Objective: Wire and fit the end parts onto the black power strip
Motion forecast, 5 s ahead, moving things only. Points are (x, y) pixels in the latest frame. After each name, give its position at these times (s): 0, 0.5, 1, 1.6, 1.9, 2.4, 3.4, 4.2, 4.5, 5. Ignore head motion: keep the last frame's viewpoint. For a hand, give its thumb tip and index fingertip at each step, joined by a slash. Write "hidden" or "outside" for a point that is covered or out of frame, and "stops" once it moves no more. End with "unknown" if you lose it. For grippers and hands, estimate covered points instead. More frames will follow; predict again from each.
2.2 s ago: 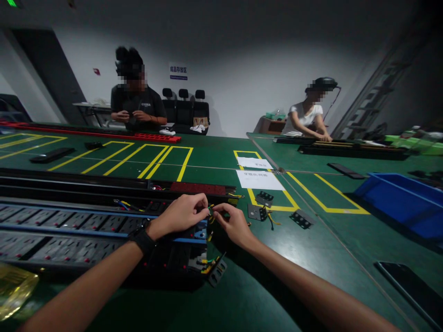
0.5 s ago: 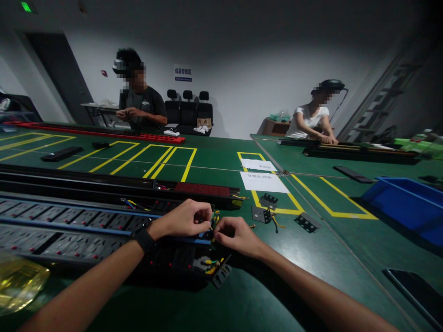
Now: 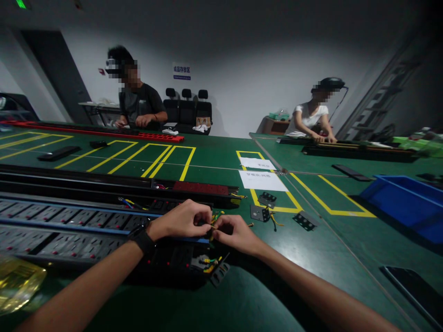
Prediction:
left hand: (206, 228)/(207, 228) (205, 226)/(213, 227) (205, 229)/(211, 229) (208, 233)/(211, 233) (208, 231)/(211, 231) (211, 234)/(210, 232) (212, 231)/(210, 235) (215, 234)/(213, 234) (213, 233)/(215, 234) (217, 231)/(217, 233)
right hand: (213, 234)/(215, 236) (212, 235)/(216, 236) (211, 235)/(215, 235) (210, 236)/(215, 235) (210, 237)/(213, 235) (209, 238)/(215, 235) (219, 227)/(220, 222) (223, 214)/(224, 206) (263, 194)/(264, 187) (313, 211)/(312, 206)

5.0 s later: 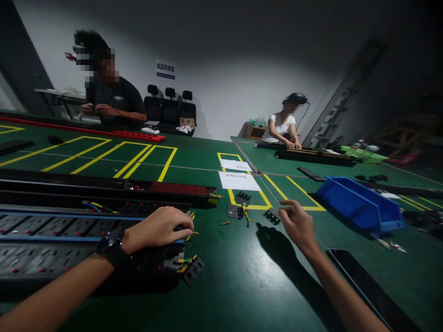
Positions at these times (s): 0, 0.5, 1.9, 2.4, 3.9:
black end plate with holes: (272, 218) (273, 214) (268, 217) (272, 221) (202, 238)
right hand: (279, 208)/(279, 205) (280, 212)/(276, 212) (269, 223)/(267, 226) (264, 222)/(270, 216) (197, 247)/(197, 232)

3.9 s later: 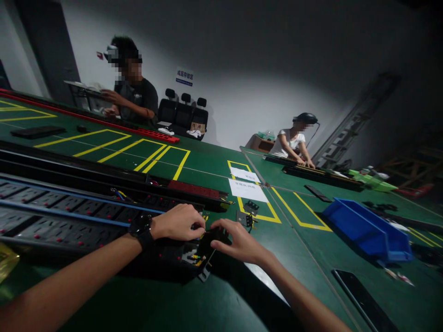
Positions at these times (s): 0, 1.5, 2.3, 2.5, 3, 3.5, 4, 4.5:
black end plate with holes: (219, 236) (213, 239) (212, 235) (211, 234) (210, 233) (210, 234) (207, 240) (207, 244)
right hand: (211, 245)/(210, 231) (216, 241)/(212, 219) (216, 241)/(213, 223) (216, 241)/(213, 223) (216, 241)/(212, 223) (217, 243)/(213, 223) (219, 246)/(208, 245) (220, 250)/(205, 243)

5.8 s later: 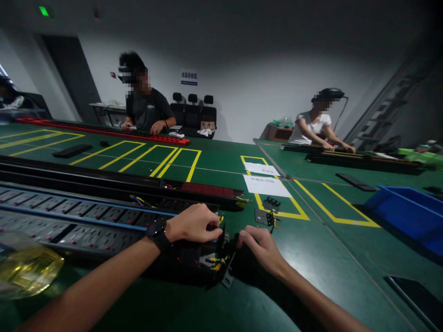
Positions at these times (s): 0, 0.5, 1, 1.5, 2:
left hand: (219, 231)/(211, 235) (220, 225)/(209, 230) (221, 220)/(209, 227) (228, 226)/(232, 220) (215, 207)/(213, 207)
right hand: (241, 230)/(240, 247) (250, 223)/(255, 228) (245, 226)/(243, 225) (241, 230)/(236, 232) (243, 223)/(242, 223)

